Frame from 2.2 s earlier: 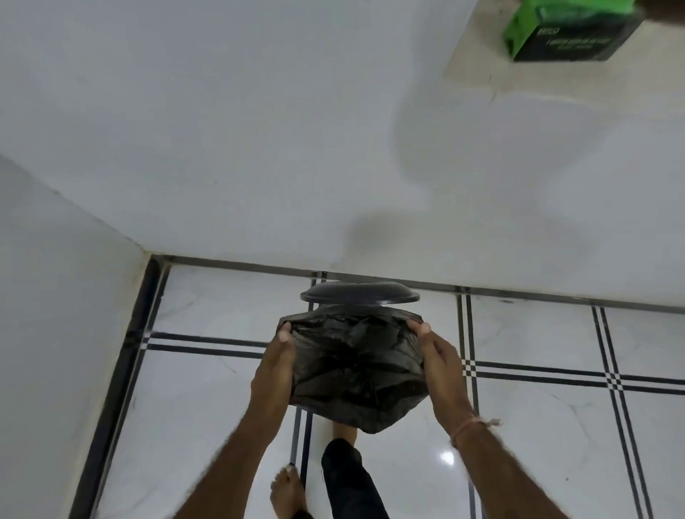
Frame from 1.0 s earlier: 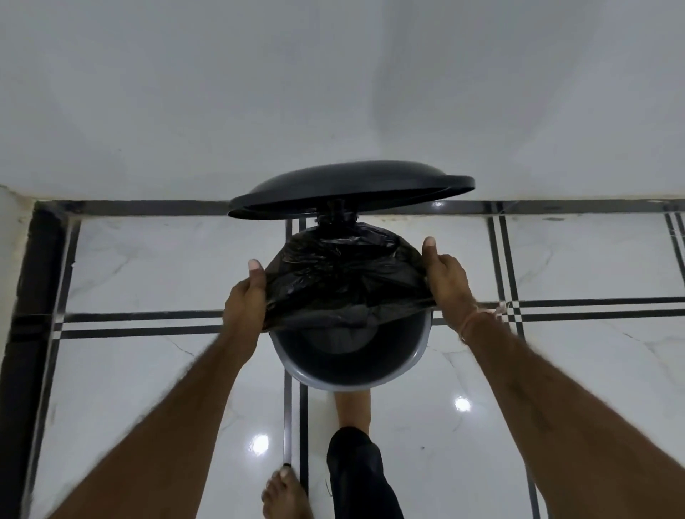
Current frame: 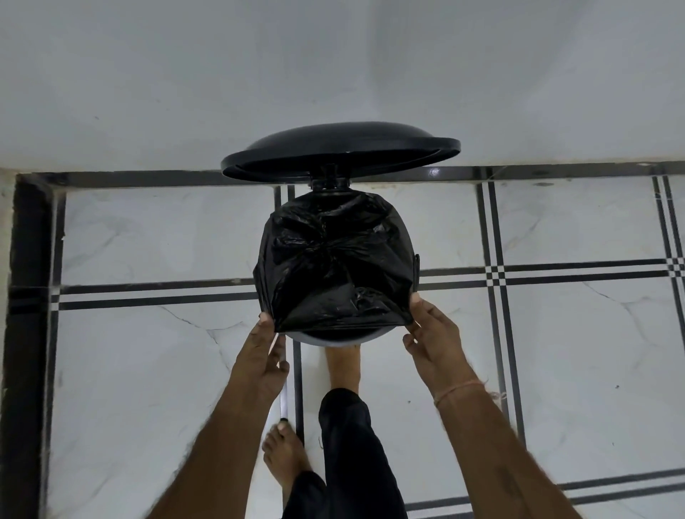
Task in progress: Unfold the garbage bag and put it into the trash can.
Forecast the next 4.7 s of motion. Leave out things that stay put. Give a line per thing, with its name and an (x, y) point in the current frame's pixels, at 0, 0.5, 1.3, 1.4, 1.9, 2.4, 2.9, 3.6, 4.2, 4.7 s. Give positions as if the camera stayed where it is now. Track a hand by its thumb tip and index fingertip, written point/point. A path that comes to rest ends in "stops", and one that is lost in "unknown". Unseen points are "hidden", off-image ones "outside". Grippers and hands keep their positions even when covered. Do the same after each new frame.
black garbage bag: (337, 263) (335, 266) (332, 265) (333, 266) (336, 265) (333, 265) (333, 264) (334, 265) (338, 278) (328, 270)
left hand: (271, 310)/(275, 314) (279, 321)/(288, 331) (264, 307)/(284, 315) (260, 295)/(278, 303) (264, 298)/(271, 303) (257, 281)/(265, 287) (263, 250)/(259, 261) (283, 202)/(282, 214) (264, 233)/(259, 212) (262, 234)/(258, 214)
right hand: (407, 297)/(406, 302) (386, 329)/(376, 339) (401, 312)/(387, 314) (418, 299)/(398, 303) (416, 286)/(410, 297) (415, 256)/(415, 271) (406, 230)/(404, 247) (377, 194)/(378, 207) (303, 255)/(297, 247) (323, 257)/(317, 241)

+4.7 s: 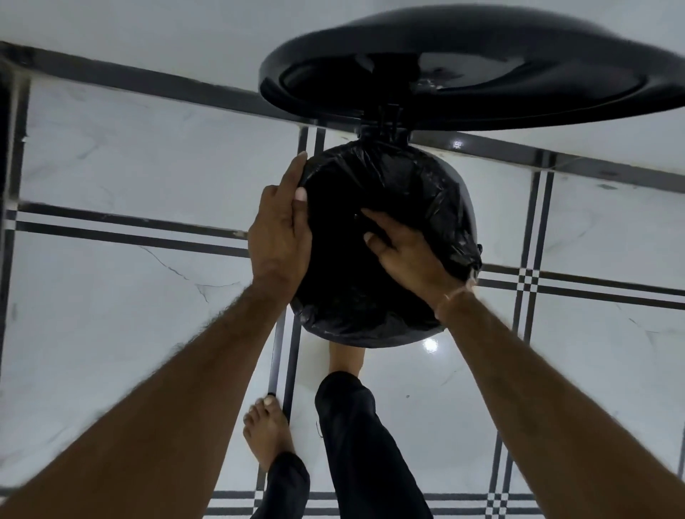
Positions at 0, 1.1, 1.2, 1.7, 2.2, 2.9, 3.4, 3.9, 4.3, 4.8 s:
black garbage bag: (369, 251) (373, 246) (374, 246) (379, 248) (383, 249) (376, 247) stops
left hand: (296, 190)/(293, 160) (301, 183)/(302, 163) (301, 167)/(306, 164) (311, 157)/(314, 192) (315, 149)/(317, 176) (286, 174)/(303, 197) (283, 218)/(299, 225) (270, 244)/(286, 249) (265, 261)/(296, 262) (285, 295)/(314, 295)
right hand: (365, 233)/(358, 210) (428, 206)/(432, 174) (442, 202)/(449, 170) (460, 161)/(458, 179) (472, 186)/(458, 205) (491, 213)/(448, 233) (489, 218)/(449, 230) (477, 273)/(452, 278) (478, 284)/(450, 281) (450, 315)/(425, 308)

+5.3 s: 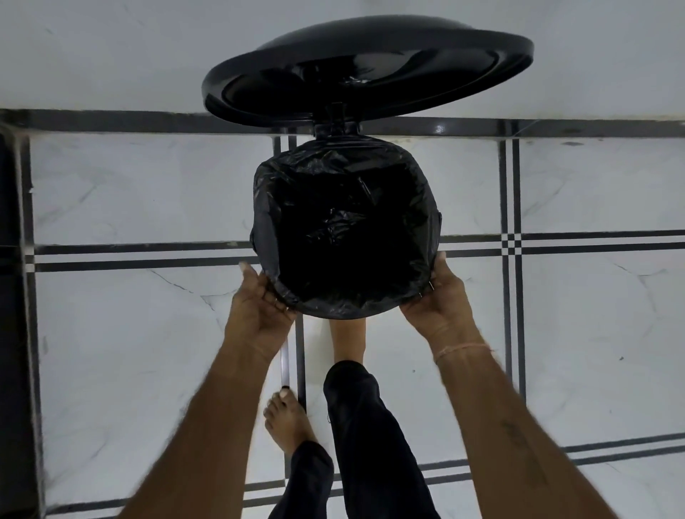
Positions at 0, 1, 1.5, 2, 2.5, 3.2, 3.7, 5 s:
left hand: (255, 260)/(285, 261) (280, 289)/(299, 286) (289, 292)/(304, 288) (267, 273)/(289, 269) (266, 273)/(289, 269) (268, 275)/(291, 273) (268, 273)/(290, 271) (256, 282)/(293, 275)
right hand: (437, 250)/(412, 249) (420, 283)/(400, 279) (432, 266)/(403, 260) (357, 261)/(353, 239) (286, 261)/(288, 268) (305, 188)/(300, 189) (363, 187)/(371, 176) (398, 280)/(426, 252)

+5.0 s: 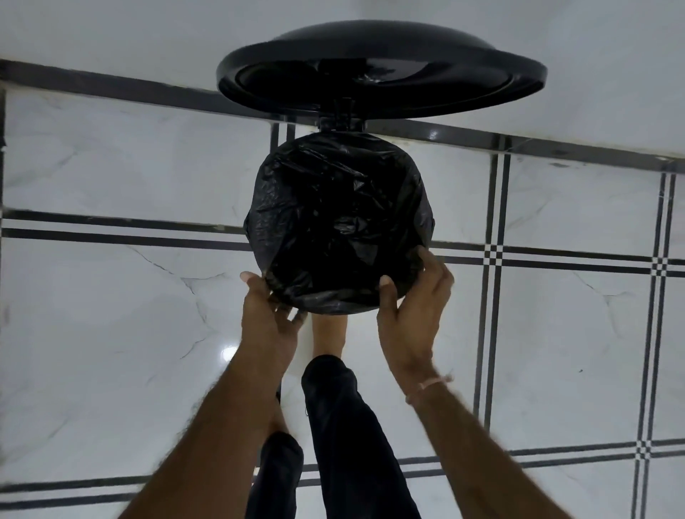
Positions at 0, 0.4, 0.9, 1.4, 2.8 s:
black garbage bag: (339, 223) (340, 222) (342, 223) (339, 222) (343, 296)
black trash can lid: (381, 70) (381, 70) (381, 70) (381, 70) (363, 191)
left hand: (247, 269)/(284, 265) (270, 282)/(291, 271) (260, 246)/(267, 252) (271, 157)/(274, 173) (324, 168)/(295, 132)
right hand: (389, 280)/(418, 255) (416, 275)/(396, 274) (428, 243)/(425, 243) (408, 150)/(404, 175) (422, 162)/(427, 154)

